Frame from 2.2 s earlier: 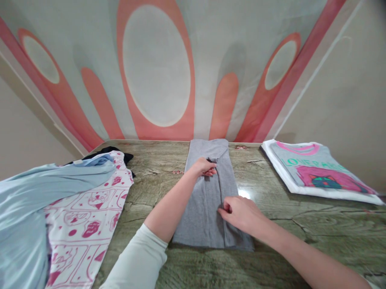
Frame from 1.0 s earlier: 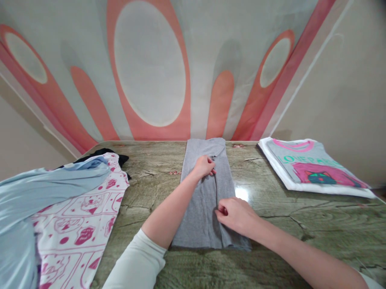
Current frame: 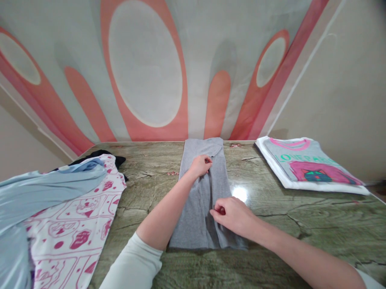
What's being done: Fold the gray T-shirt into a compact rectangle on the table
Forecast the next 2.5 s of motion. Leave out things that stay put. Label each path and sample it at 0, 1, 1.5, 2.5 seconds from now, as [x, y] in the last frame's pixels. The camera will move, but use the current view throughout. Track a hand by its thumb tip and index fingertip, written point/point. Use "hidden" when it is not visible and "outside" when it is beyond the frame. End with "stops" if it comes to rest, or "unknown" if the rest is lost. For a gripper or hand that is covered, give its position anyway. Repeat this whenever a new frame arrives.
left hand: [210, 165]/[213, 164] [210, 168]/[212, 165] [224, 192]/[222, 175] [209, 169]/[208, 168]
right hand: [214, 211]/[219, 218] [222, 187]/[220, 173] [228, 183]/[222, 173] [212, 192]/[217, 192]

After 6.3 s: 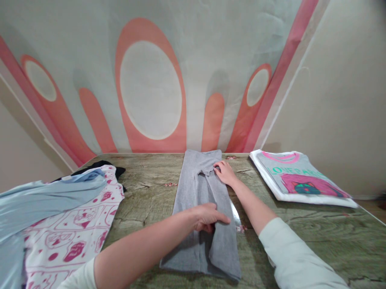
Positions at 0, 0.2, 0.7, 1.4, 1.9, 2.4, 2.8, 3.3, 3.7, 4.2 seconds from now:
right hand: [216, 169]/[215, 167] [216, 169]/[214, 167] [217, 169]/[216, 167] [209, 181]/[210, 183] [207, 180]/[208, 184] [207, 179]/[208, 182] [206, 178]/[208, 183] [223, 180]/[220, 177] [224, 198]/[220, 186] [231, 193]/[221, 185]

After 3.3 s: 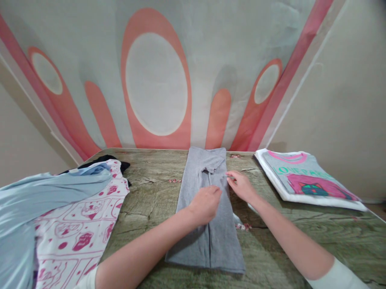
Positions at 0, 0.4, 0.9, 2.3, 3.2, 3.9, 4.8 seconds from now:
left hand: [220, 203]/[223, 196] [229, 209]/[225, 189] [230, 212]/[229, 197] [228, 206]/[227, 192] [231, 215]/[226, 191] [232, 217]/[229, 193] unknown
right hand: [228, 178]/[224, 175] [228, 196]/[224, 184] [235, 192]/[225, 183] [229, 186]/[229, 176] [233, 194]/[232, 180] [236, 196]/[233, 182] [237, 202]/[232, 185]

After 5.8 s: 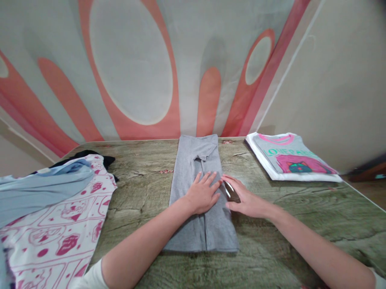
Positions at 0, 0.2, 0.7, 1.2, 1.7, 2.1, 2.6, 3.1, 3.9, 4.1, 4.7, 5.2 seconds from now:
gray T-shirt: [198, 188] [198, 188] [198, 188] [198, 188] [198, 188] [198, 188] [198, 188] [203, 201] [198, 166] stops
right hand: [232, 205]/[223, 179] [233, 203]/[223, 178] [233, 187]/[227, 173] [224, 197]/[217, 183] [227, 207]/[218, 187] [226, 220]/[217, 198] [251, 232]/[228, 228] [242, 225]/[228, 226] [216, 154]/[213, 154] [214, 157]/[214, 156] [211, 145]/[211, 145] [216, 145]/[217, 142]

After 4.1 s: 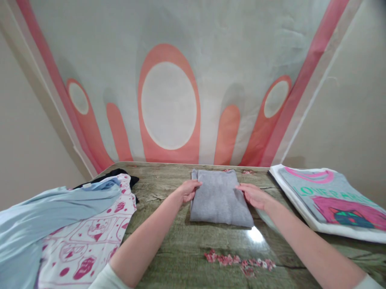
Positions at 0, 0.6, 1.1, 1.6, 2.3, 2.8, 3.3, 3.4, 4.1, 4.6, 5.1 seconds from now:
gray T-shirt: [218, 197] [219, 200] [217, 199] [218, 199] [215, 182] [219, 233] [216, 231] [216, 231] [217, 219] stops
left hand: [204, 184]/[205, 183] [202, 175]/[204, 172] [197, 173]/[199, 172] [202, 176]/[199, 168] [205, 161]/[206, 155] outside/[215, 277] outside/[225, 263] [216, 247]/[222, 230] [214, 200]/[213, 188] [214, 201]/[212, 187] [211, 196]/[212, 193]
right hand: [235, 189]/[235, 188] [231, 175]/[232, 174] [237, 174]/[238, 172] [228, 175]/[232, 172] [231, 164]/[232, 159] outside outside outside [223, 177]/[225, 179] [221, 175]/[223, 175] [227, 173]/[225, 173]

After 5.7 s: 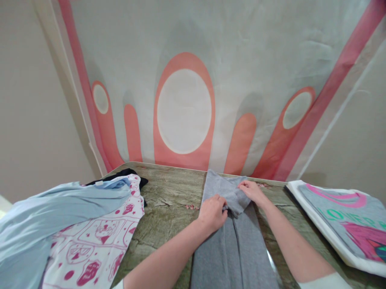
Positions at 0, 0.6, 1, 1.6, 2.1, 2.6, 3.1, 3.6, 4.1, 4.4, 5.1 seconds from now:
gray T-shirt: [229, 234] [230, 234] [228, 226] [227, 224] [227, 223] [226, 222] [225, 222] [225, 220] [227, 222] stops
left hand: [226, 211]/[226, 207] [220, 203]/[218, 200] [210, 176]/[209, 173] [209, 177]/[207, 176] [204, 172]/[204, 172] [206, 171]/[203, 170] [203, 170]/[206, 163] [208, 170]/[211, 167] [205, 169]/[208, 168] [203, 171]/[205, 166] [204, 172]/[202, 166]
right hand: [241, 187]/[238, 189] [239, 190]/[232, 188] [223, 181]/[226, 183] [218, 182]/[221, 184] [216, 180]/[216, 178] [213, 180]/[211, 180] [213, 177]/[209, 173] [213, 177]/[209, 174] [223, 179]/[223, 178] [229, 187]/[230, 185] [222, 186]/[222, 185]

